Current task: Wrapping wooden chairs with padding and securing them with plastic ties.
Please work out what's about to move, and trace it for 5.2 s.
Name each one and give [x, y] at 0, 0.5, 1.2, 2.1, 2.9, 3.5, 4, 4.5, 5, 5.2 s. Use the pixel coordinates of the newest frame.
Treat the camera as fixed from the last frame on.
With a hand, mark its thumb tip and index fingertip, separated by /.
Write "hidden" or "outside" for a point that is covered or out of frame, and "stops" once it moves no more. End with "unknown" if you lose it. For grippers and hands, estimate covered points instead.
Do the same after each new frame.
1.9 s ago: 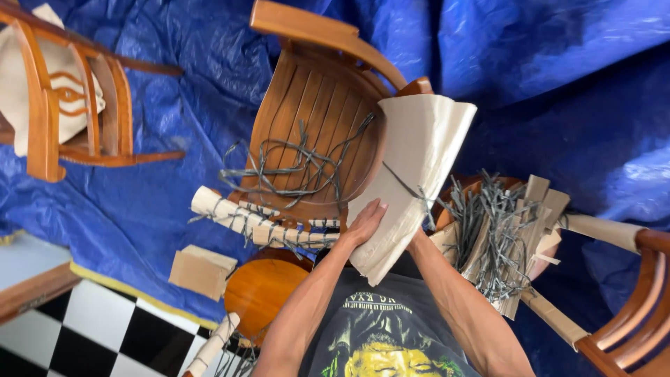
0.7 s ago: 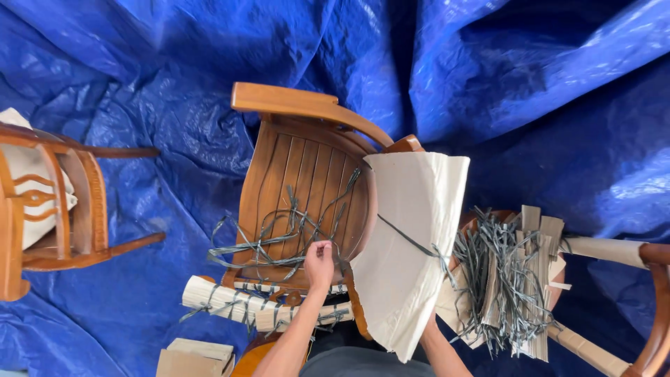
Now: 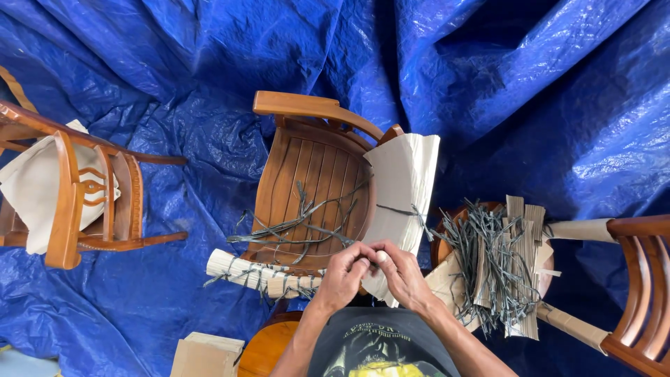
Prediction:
grey plastic tie strip: [340, 239] [380, 248] [472, 221] [379, 193] hidden hidden [374, 180] [369, 185] [368, 171] [369, 164]
left hand: [364, 260]/[373, 261] [305, 228]/[309, 223] [279, 214]/[280, 209] [376, 193]/[376, 191] [376, 178]/[375, 187] [375, 176]/[374, 184] [374, 193]/[372, 195] [358, 197]/[358, 197] [356, 174]/[356, 171] [362, 170]/[361, 167]
right hand: [380, 252]/[370, 250] [458, 265]/[460, 286] outside/[650, 260] [429, 197]/[427, 198] [415, 149]/[405, 150] [450, 172]/[438, 173] [465, 182]/[452, 184] [475, 191]/[462, 192] [422, 179]/[411, 180] [420, 178]/[409, 179]

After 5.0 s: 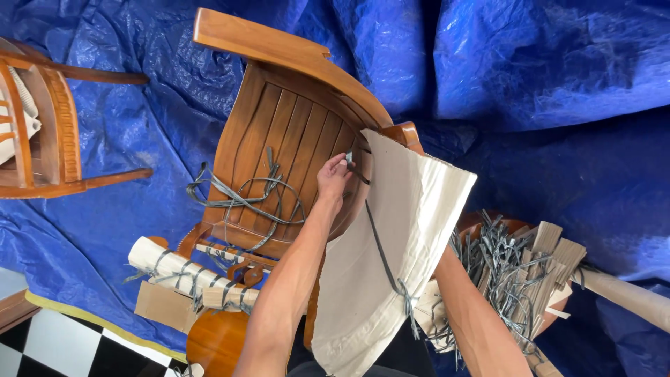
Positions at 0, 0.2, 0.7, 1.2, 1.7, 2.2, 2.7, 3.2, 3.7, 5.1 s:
grey plastic tie strip: [357, 172] [360, 166] [356, 171] [353, 205] [443, 284] [448, 306] [457, 317] [476, 317] [463, 270] [451, 287]
left hand: [345, 162]/[346, 155] [351, 164]/[352, 155] [352, 170]/[360, 171] [384, 215]/[388, 209] [426, 294]/[432, 274] [452, 325]/[452, 315] [477, 346]/[481, 341] [497, 361]/[499, 349] [430, 278]/[445, 270] [437, 255]/[437, 259]
right hand: [434, 197]/[418, 191] [430, 200]/[415, 193] [442, 215]/[432, 202] [456, 247]/[449, 236] [466, 286]/[463, 272] [467, 309]/[462, 292] [466, 302]/[460, 286] [449, 295]/[444, 278] [448, 279]/[437, 272] [454, 313]/[468, 316]

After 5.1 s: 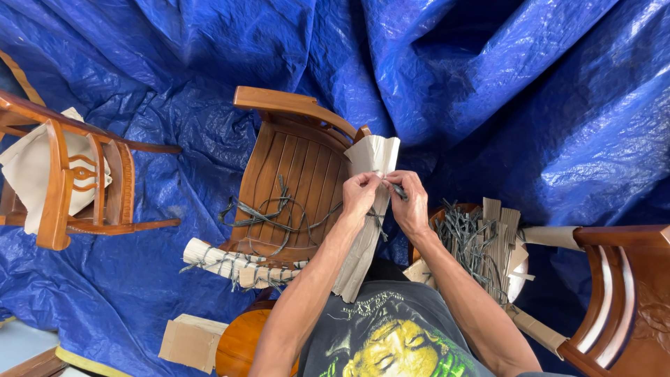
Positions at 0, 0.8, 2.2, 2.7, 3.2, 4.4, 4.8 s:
left hand: [379, 173]/[382, 180] [364, 174]/[370, 182] [354, 177]/[358, 183] [350, 181]/[358, 187] [367, 184]/[369, 189] [377, 186]/[384, 176] [379, 187]/[383, 178]
right hand: [385, 186]/[389, 181] [402, 195]/[399, 200] [397, 187]/[393, 190] [391, 187]/[387, 184] [383, 180]/[384, 180] [384, 181]/[380, 185] [382, 183]/[384, 190]

